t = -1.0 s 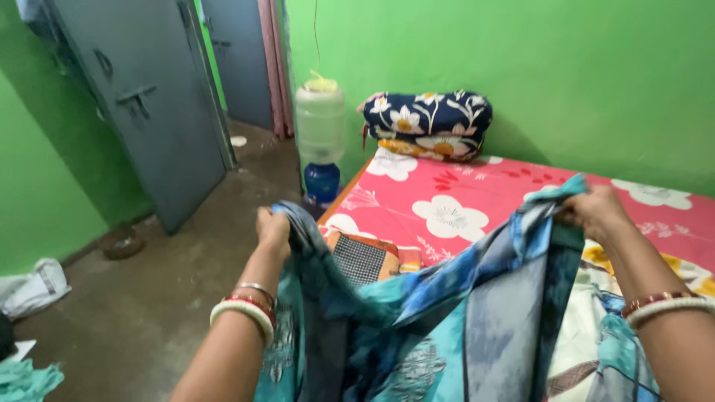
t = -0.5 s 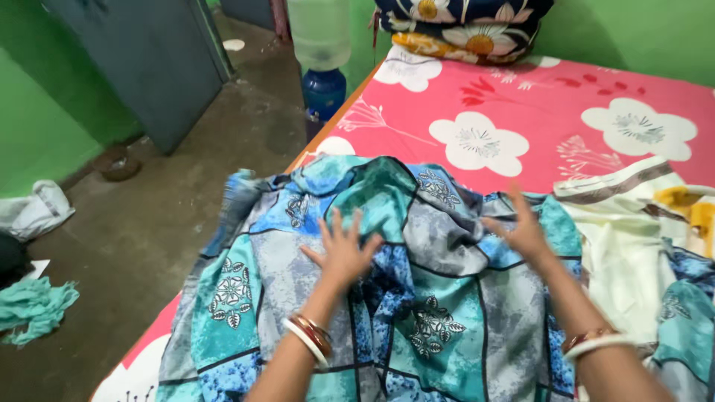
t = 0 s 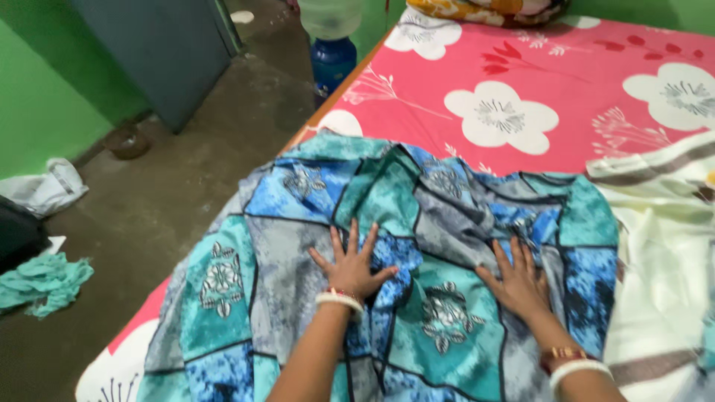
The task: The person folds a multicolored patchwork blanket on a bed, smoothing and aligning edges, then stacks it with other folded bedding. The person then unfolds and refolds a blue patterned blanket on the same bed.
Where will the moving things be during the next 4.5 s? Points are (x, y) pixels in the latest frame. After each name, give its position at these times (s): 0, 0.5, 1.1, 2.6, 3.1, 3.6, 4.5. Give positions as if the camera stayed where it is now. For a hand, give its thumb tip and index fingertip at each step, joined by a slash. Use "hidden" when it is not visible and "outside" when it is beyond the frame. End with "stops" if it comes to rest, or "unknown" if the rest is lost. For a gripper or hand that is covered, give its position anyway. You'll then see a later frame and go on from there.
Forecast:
blue and teal patterned blanket: (391, 279) (393, 315) (423, 376) (439, 356) (421, 350) (405, 380) (424, 366)
left hand: (398, 274)/(375, 225) (380, 321)/(363, 280) outside/(347, 376) outside outside outside/(288, 377) outside
right hand: (480, 274)/(497, 241) (514, 320)/(529, 291) outside (449, 354)/(466, 328) (381, 339)/(376, 337) (363, 382)/(361, 345) outside/(359, 393)

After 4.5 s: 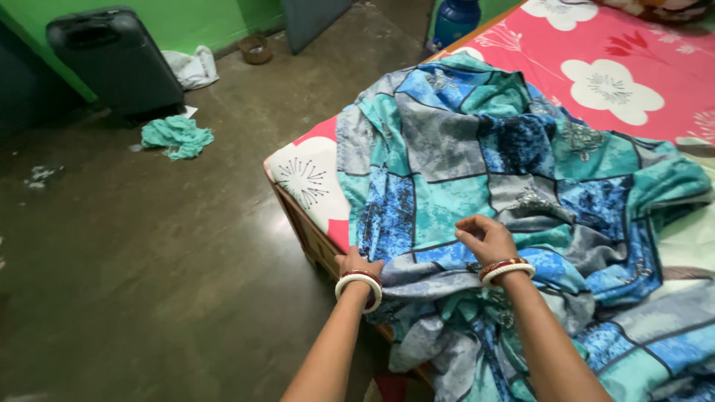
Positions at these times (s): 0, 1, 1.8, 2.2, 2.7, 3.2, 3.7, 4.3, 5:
blue and teal patterned blanket: (508, 223) (519, 244) (576, 209) (599, 222) (635, 226) (674, 252) outside outside outside
left hand: (383, 263)/(357, 250) (422, 235)/(403, 239) (429, 93)/(438, 109) (482, 120)/(467, 137) outside/(709, 113) (697, 169)/outside outside outside (638, 108)/(657, 100)
right hand: (458, 233)/(459, 226) outside outside outside (674, 173)/outside outside outside outside outside

